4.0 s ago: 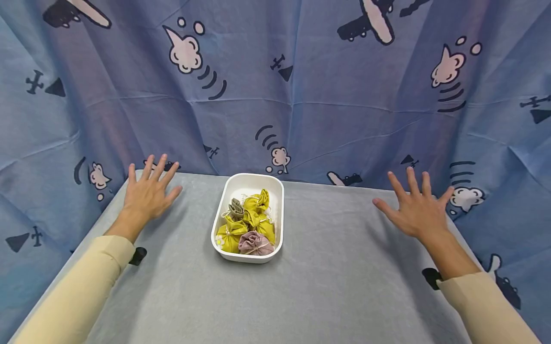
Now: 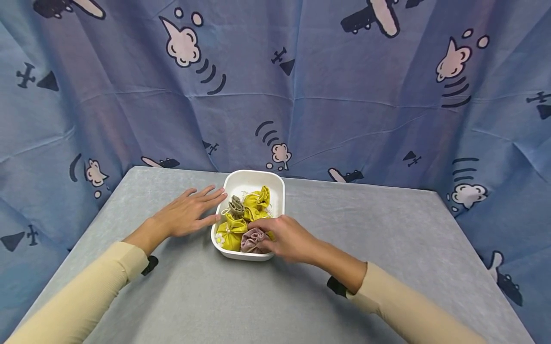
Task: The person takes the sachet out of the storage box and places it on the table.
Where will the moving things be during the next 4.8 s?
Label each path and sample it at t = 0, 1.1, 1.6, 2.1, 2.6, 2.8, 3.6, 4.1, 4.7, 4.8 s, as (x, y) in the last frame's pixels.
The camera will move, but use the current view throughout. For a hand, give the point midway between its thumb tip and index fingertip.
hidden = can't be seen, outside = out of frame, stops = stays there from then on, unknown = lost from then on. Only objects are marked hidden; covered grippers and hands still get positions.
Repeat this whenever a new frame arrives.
pink drawstring sachet: (254, 242) (279, 218) (318, 207) (336, 206) (337, 212) (337, 213) (334, 221) stops
right hand: (261, 237) (288, 205) (328, 195) (348, 196) (352, 199) (352, 198) (317, 198) (289, 205) (266, 219) (263, 222)

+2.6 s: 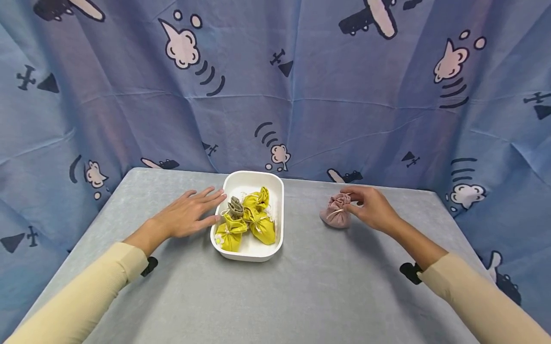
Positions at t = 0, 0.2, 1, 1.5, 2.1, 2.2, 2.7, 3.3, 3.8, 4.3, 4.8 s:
pink drawstring sachet: (336, 212) (336, 213) (332, 222) stops
right hand: (350, 199) (350, 198) (316, 199) (288, 206) (265, 220) (262, 222) (252, 227) (246, 228) (237, 230) (233, 227) (232, 228)

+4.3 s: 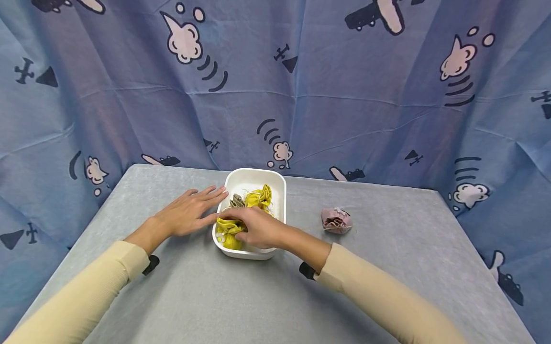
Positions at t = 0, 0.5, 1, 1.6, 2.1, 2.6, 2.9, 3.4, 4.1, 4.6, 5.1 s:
yellow sachet with white flower: (231, 234) (230, 235) (231, 235) (236, 225) (247, 211) (278, 195) (299, 195) (311, 201) (314, 211) stops
right hand: (236, 226) (234, 226) (235, 225) (238, 208) (249, 189) (280, 175) (301, 175) (314, 184) (318, 193) (315, 191) (292, 195)

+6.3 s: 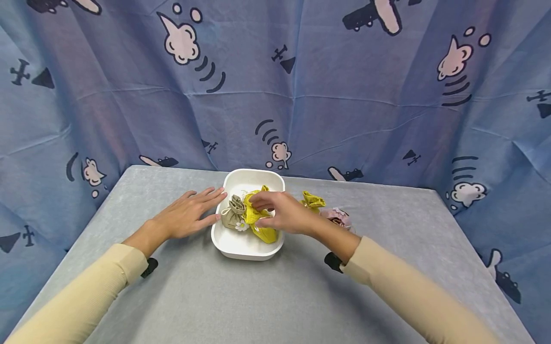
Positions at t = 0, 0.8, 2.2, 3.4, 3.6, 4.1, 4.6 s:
yellow drawstring sachet: (262, 227) (261, 226) (261, 226) (291, 216) (300, 217) (305, 229) (304, 233)
right hand: (261, 213) (256, 214) (262, 212) (294, 195) (301, 197) (306, 208) (305, 216)

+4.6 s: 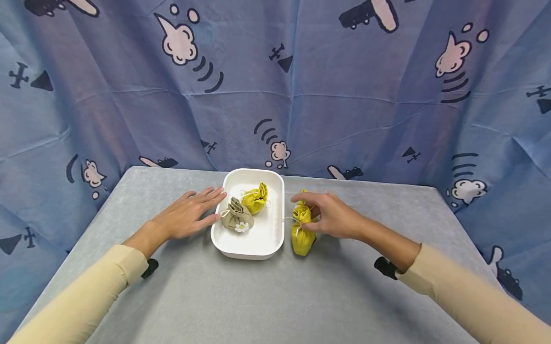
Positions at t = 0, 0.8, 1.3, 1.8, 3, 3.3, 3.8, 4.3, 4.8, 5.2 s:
yellow drawstring sachet: (302, 231) (291, 239) stops
right hand: (304, 215) (302, 211) (285, 204) (263, 206) (242, 207) (239, 207) (238, 208) (238, 206) (240, 200) (244, 191)

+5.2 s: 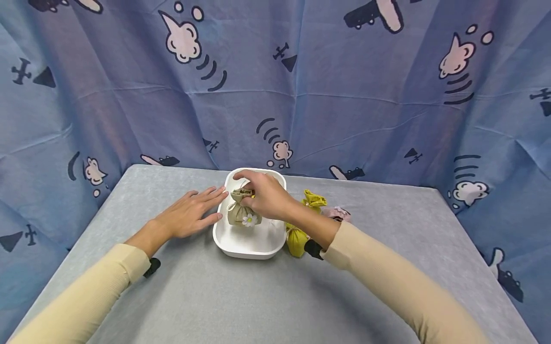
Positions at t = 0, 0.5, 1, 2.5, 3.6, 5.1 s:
grey-green drawstring sachet: (244, 209) (250, 195) (269, 191) (331, 236) (327, 241) (326, 244)
right hand: (247, 191) (255, 175) (276, 171) (340, 218) (338, 227) (279, 192)

